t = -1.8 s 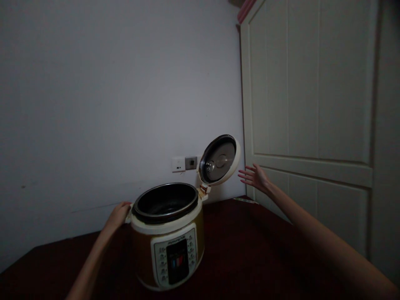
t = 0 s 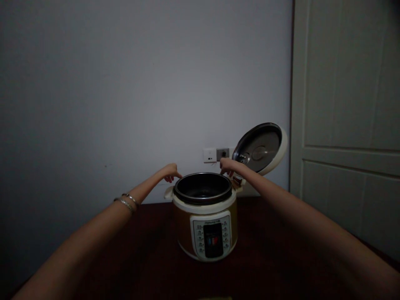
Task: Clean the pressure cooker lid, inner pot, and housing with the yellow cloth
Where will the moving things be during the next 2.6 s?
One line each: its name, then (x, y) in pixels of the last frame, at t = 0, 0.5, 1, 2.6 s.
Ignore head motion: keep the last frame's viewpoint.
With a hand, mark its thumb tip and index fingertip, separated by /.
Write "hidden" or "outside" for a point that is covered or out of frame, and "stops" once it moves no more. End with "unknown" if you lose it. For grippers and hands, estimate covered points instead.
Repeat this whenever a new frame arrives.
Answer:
left hand: (183, 179)/(177, 180) (183, 186)/(177, 183) (186, 188)/(179, 185) (179, 177)/(175, 175)
right hand: (221, 178)/(221, 171) (222, 182)/(223, 175) (226, 182)/(225, 179) unknown

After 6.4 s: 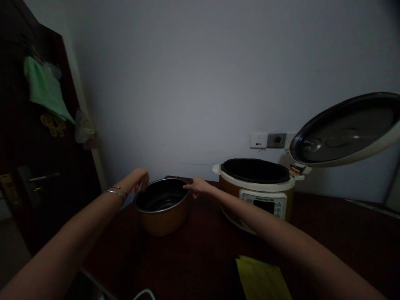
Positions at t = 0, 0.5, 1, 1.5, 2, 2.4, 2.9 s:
orange inner pot with black interior: (164, 206) (172, 202) stops
yellow cloth: (261, 280) (261, 280) (261, 280) (267, 289) (278, 228) (261, 139) (238, 169)
right hand: (185, 189)/(190, 190) (226, 209)/(218, 200) (270, 265)/(257, 244) (272, 289)/(263, 270) (279, 224)/(268, 207) (261, 139)/(259, 137) (236, 164)/(232, 165)

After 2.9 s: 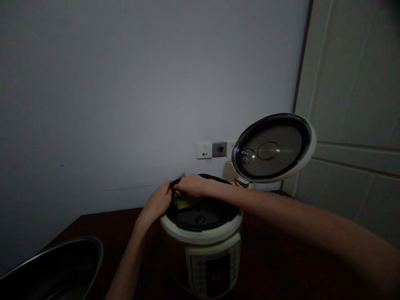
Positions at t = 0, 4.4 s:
yellow cloth: (184, 200) (213, 208)
right hand: (182, 191)/(178, 191) (222, 211)/(220, 214)

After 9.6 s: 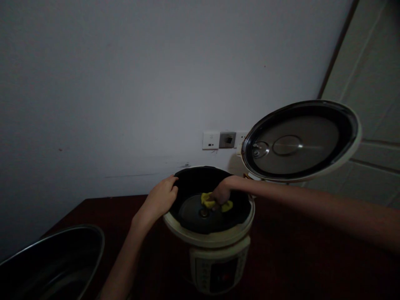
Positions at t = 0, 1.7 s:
yellow cloth: (215, 202) (192, 206)
right hand: (217, 214)/(215, 211) (200, 207)/(184, 208)

